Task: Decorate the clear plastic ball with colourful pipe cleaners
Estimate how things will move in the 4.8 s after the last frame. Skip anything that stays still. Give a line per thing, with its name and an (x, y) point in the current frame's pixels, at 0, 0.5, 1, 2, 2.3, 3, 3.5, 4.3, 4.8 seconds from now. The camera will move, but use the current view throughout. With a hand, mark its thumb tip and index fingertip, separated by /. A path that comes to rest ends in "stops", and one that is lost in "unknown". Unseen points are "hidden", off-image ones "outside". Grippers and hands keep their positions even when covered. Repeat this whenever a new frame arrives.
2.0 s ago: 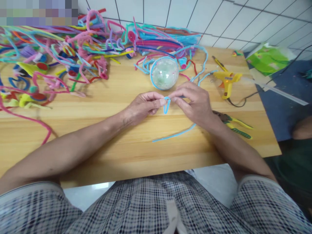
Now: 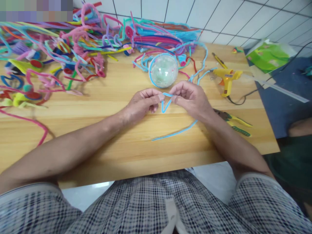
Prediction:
left hand: (171, 98)/(160, 101) (172, 108)/(163, 106) (171, 110)/(165, 108) (172, 94)/(161, 106) (173, 95)/(161, 106) (174, 108)/(164, 106) (172, 106)/(163, 104) (172, 102)/(163, 104) (176, 108)/(163, 102)
right hand: (165, 99)/(170, 96) (167, 96)/(172, 95) (163, 100)/(169, 98) (168, 96)/(171, 97) (166, 97)/(171, 97) (163, 100)/(166, 99) (165, 99)/(166, 97) (164, 99)/(168, 97) (169, 93)/(173, 92)

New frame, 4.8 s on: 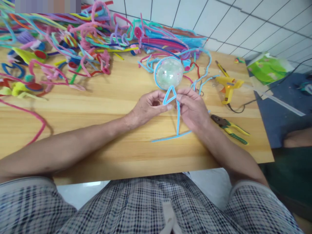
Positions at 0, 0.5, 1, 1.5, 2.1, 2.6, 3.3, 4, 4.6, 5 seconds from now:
folded light blue pipe cleaner: (175, 97) (171, 97) (168, 101) (167, 102) (168, 104) (168, 103) (167, 100) (169, 102) stops
yellow hot glue gun: (230, 85) (230, 85) (230, 85) (230, 85) (230, 85) (230, 85) (220, 97) (228, 98) (195, 113) (194, 113)
wavy light blue pipe cleaner: (203, 83) (203, 83) (203, 83) (203, 83) (203, 83) (203, 83) (179, 93) (197, 90) stops
left hand: (179, 111)/(166, 104) (178, 108)/(168, 102) (173, 106)/(164, 104) (168, 107)/(161, 105) (163, 107)/(161, 107) (166, 106)/(163, 106) (165, 102)/(163, 103) stops
right hand: (173, 96)/(176, 95) (170, 98)/(174, 96) (167, 102)/(170, 100) (166, 103)/(170, 99) (174, 104)/(177, 103) (221, 95)/(227, 92) (205, 105)/(205, 100) (209, 108)/(209, 104) (191, 118)/(188, 113) (190, 118)/(187, 113)

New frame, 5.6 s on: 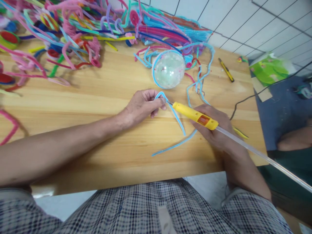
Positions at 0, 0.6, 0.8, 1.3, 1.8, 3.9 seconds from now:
yellow hot glue gun: (197, 117) (197, 117) (197, 117) (197, 118) (198, 118) (247, 85)
right hand: (191, 120)/(190, 117) (191, 121)/(190, 118) (191, 121)/(189, 117) (192, 121)/(191, 118) (192, 121)/(192, 118) (235, 104)/(244, 106)

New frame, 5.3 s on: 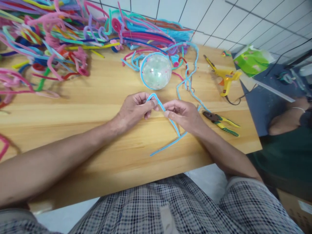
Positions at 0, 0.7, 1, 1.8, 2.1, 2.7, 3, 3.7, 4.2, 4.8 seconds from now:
folded light blue pipe cleaner: (161, 105) (161, 106) (161, 106) (162, 108) (161, 108) (160, 109) (159, 109) (161, 108) (163, 113) (165, 108)
left hand: (159, 102)/(154, 108) (158, 105)/(155, 109) (158, 106)/(156, 109) (159, 107)/(156, 110) (158, 108)/(156, 111) (153, 107)/(150, 111) (153, 108)/(152, 111) (158, 107)/(154, 112) (157, 111)/(155, 115) (157, 115)/(152, 118)
right hand: (162, 114)/(160, 111) (161, 115)/(158, 113) (162, 116)/(159, 114) (161, 118)/(159, 116) (162, 118)/(159, 116) (162, 119)/(156, 116) (156, 119)/(159, 115) (165, 113)/(158, 115) (164, 114)/(161, 117) (158, 113)/(166, 113)

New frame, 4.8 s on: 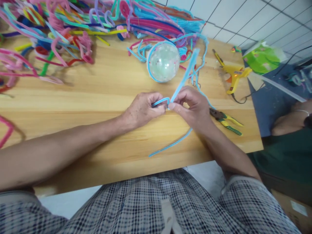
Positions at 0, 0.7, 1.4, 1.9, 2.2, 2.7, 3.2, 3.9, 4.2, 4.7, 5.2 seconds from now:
folded light blue pipe cleaner: (172, 101) (169, 100) (170, 99) (164, 93) (161, 96) (161, 99) (165, 99) (167, 97) (171, 102) (172, 101) (178, 96)
left hand: (163, 108)/(157, 111) (162, 110)/(159, 114) (162, 112)/(162, 113) (169, 104)/(162, 106) (165, 105)/(161, 109) (165, 107)/(161, 109) (172, 109)/(163, 113) (171, 110)/(165, 112) (169, 116)/(165, 118) (171, 116)/(167, 116) (177, 115)/(172, 112)
right hand: (165, 105)/(173, 106) (161, 105)/(169, 103) (164, 105)/(170, 103) (160, 109)/(170, 104) (165, 108)/(172, 106) (167, 108)/(173, 109) (166, 110)/(175, 111) (171, 110)/(179, 104) (167, 110)/(174, 107) (164, 105)/(174, 109) (171, 94)/(177, 103)

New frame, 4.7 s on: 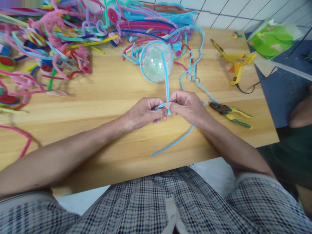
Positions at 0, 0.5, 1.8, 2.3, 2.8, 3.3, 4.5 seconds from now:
folded light blue pipe cleaner: (168, 100) (172, 95) (170, 96) (171, 94) (170, 95) (169, 96) (166, 92)
left hand: (168, 115)/(164, 116) (173, 114)/(168, 111) (169, 113)/(166, 112) (168, 111)/(165, 110) (167, 113)/(166, 112) (163, 114)/(163, 113) (166, 93)/(158, 97)
right hand: (159, 106)/(171, 107) (165, 94)/(174, 101) (162, 96)/(171, 103) (162, 94)/(172, 103) (162, 95)/(171, 103) (161, 95)/(170, 104) (164, 96)/(169, 98)

